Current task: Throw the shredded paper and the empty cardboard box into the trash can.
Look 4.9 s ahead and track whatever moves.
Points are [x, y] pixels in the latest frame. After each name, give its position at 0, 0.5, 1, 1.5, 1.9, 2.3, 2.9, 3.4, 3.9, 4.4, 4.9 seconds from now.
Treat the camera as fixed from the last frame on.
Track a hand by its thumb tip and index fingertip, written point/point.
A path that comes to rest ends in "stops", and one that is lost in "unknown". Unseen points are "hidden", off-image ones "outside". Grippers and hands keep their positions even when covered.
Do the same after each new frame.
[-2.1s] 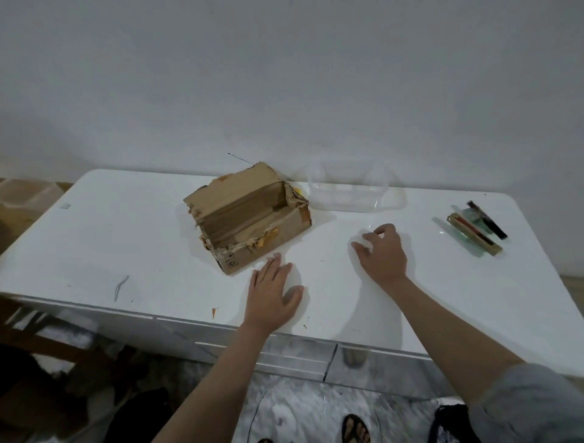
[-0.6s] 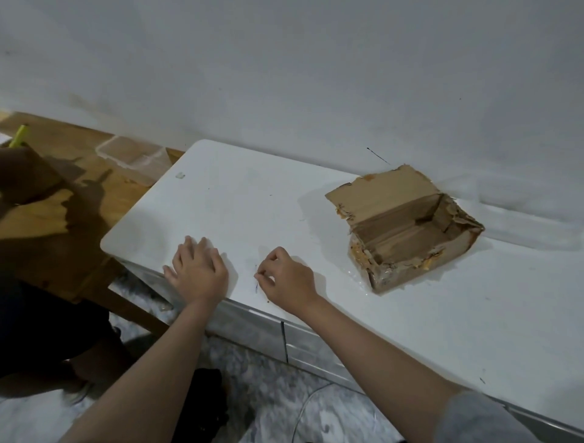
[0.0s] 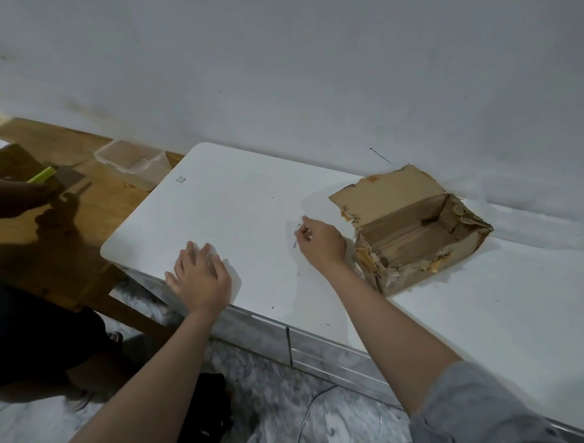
shredded paper strip: [297, 237] [378, 310] hidden hidden hidden hidden hidden hidden hidden hidden hidden
left hand: [214, 255]/[207, 248] [219, 259]/[207, 251] [481, 353]/[451, 312] [570, 377]/[525, 318] [575, 380]/[523, 320] outside/[538, 369] outside outside outside outside [427, 264]/[370, 218]
right hand: [301, 231]/[300, 234] [357, 304]/[369, 313] outside outside outside outside outside outside outside outside [496, 233]/[497, 225]

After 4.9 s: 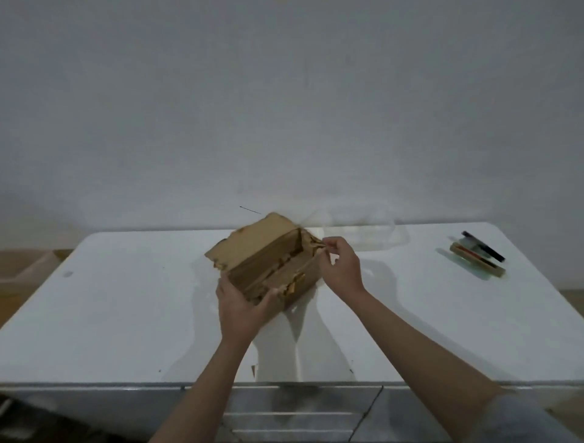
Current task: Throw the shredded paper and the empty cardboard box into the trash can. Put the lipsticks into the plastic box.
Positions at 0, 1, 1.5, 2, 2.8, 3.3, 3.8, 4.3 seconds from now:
brown cardboard box: [271, 263] [273, 275] [303, 271] outside outside outside outside hidden
left hand: [278, 288]/[235, 263] [251, 288]/[232, 258] [274, 277]/[265, 254] outside outside outside outside [418, 298]/[395, 274]
right hand: [320, 250]/[322, 244] [313, 222]/[300, 229] [333, 264]/[334, 245] outside outside outside outside [501, 263]/[507, 244]

